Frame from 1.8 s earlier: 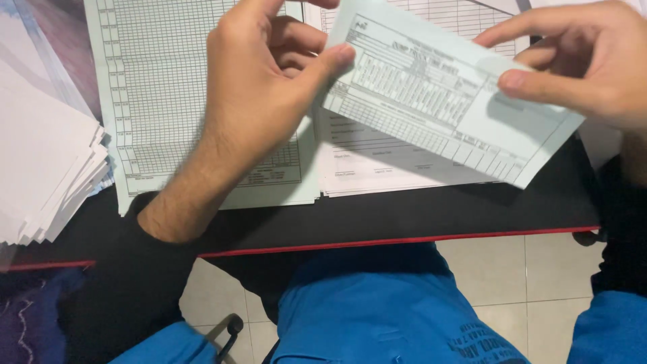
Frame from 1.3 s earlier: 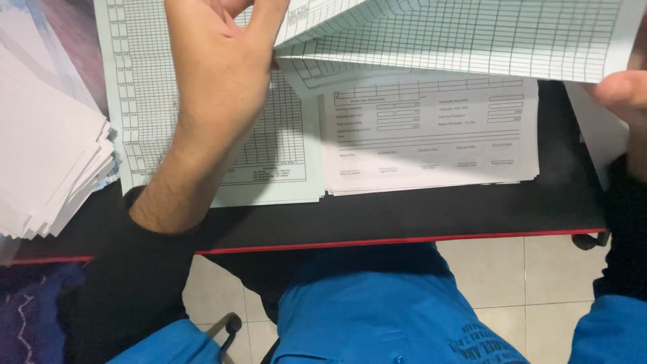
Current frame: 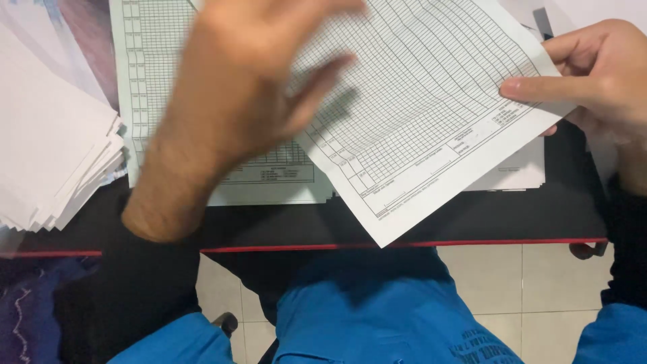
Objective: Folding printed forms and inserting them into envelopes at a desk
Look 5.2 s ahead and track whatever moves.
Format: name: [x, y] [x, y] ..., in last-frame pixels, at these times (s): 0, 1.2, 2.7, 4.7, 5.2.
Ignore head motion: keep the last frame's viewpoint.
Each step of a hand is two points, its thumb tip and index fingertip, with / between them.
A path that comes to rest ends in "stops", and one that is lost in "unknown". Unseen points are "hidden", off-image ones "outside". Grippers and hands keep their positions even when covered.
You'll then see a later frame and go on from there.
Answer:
pale green printed grid form: [404, 91] [354, 79] [356, 81] [354, 67] [358, 65]
left hand: [346, 49]/[330, 9] [358, 203]/[404, 127] [351, 165]/[311, 58] [350, 186]/[290, 50] [354, 188]/[292, 53]
right hand: [503, 92]/[494, 82] [429, 129]/[473, 89] [418, 86]/[412, 16] unknown

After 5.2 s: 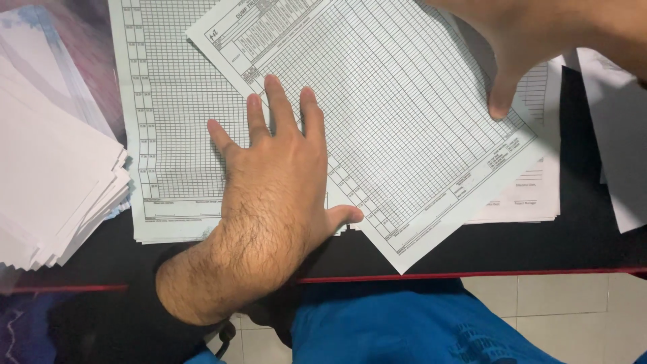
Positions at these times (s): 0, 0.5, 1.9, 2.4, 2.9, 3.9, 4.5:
pale green printed grid form: [369, 101] [377, 112] [358, 105] [383, 89] [402, 77] [433, 90] [436, 90]
left hand: [363, 221]/[303, 90] [363, 189]/[293, 84] [252, 20]/outside unknown

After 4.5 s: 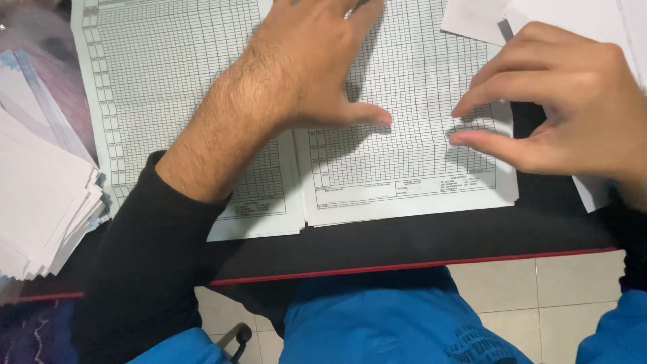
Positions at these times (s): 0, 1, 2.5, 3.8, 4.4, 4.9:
pale green printed grid form: [402, 86] [395, 84] [428, 196] stops
white envelope: hidden outside outside [357, 146] [344, 133] [350, 124]
left hand: [390, 127]/[378, 3] [353, 170]/[381, 24] [365, 155]/[386, 17] [295, 106]/[276, 64] [325, 129]/[281, 94] [284, 108]/[288, 102]
right hand: [451, 147]/[464, 112] [439, 169]/[368, 13] [583, 144]/outside [514, 87]/[421, 42] [421, 98]/[388, 81] [424, 103]/[391, 83]

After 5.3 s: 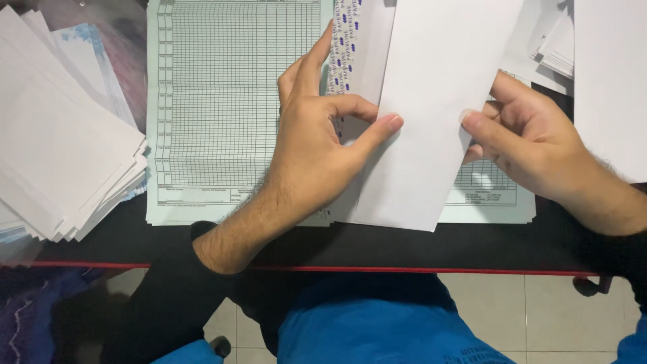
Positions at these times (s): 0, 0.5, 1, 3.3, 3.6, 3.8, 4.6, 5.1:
white envelope: [430, 106] [432, 112] [539, 106] [51, 129] stops
pale green printed grid form: hidden [366, 152] [377, 139] [382, 126] [382, 126] [382, 126] [376, 143] [383, 146]
left hand: [398, 126]/[384, 125] [380, 109]/[366, 120] [359, 110]/[336, 125] [74, 159]/[34, 150] [286, 176]/[243, 115] [366, 139]/[339, 94] [360, 66]/[356, 53] [364, 90]/[352, 63]
right hand: [473, 121]/[445, 87] [470, 122]/[443, 87] [576, 53]/[572, 57] unknown

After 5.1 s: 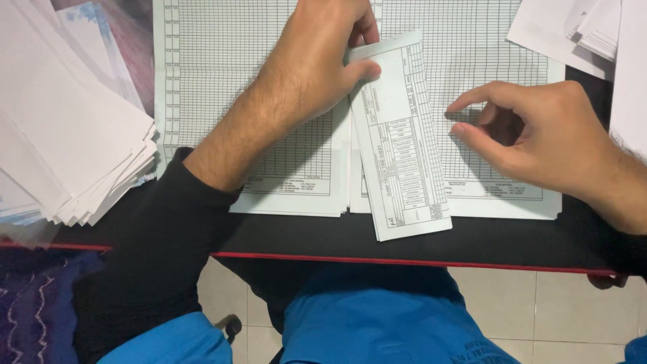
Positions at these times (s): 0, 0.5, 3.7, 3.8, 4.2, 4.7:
pale green printed grid form: [399, 136] [478, 149] [377, 125] stops
left hand: [382, 76]/[370, 48] [439, 36]/[424, 11] [421, 205]/[448, 189] [416, 212]/[449, 188] [429, 242]/[438, 223] [447, 297]/[428, 220]
right hand: [455, 133]/[455, 113] [566, 113]/[465, 105] [526, 92]/[592, 76] unknown

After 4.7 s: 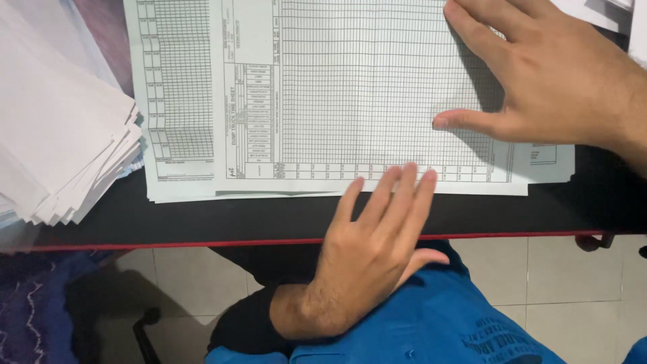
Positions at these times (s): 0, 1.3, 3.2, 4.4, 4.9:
pale green printed grid form: [366, 86] [349, 96] [365, 89] [371, 80] [370, 83]
left hand: [448, 259]/[425, 178] [386, 239]/[312, 172] [326, 94]/[307, 10] [283, 159]/[303, 17] [281, 164]/[305, 14]
right hand: [443, 127]/[451, 2] [401, 68]/[375, 4] unknown

